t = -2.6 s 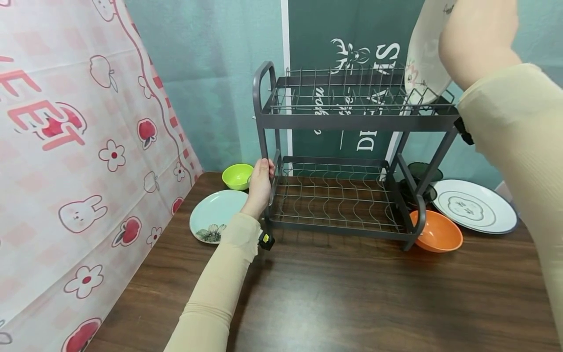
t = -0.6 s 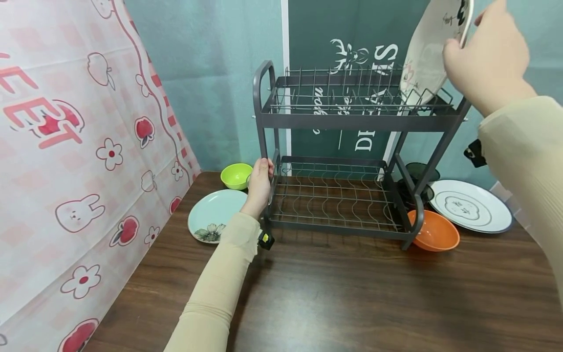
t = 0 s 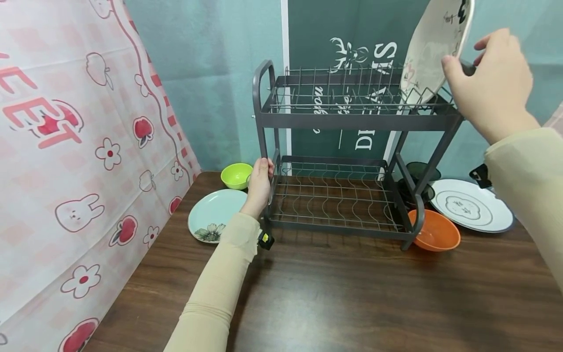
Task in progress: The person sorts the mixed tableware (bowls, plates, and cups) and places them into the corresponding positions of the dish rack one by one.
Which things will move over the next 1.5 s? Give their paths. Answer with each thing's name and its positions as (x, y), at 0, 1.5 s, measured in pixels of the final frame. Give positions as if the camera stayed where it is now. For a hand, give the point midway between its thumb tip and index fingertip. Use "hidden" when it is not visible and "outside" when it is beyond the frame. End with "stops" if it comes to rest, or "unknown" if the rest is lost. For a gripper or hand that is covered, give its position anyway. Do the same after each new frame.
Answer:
right hand: (478, 48) (486, 147)

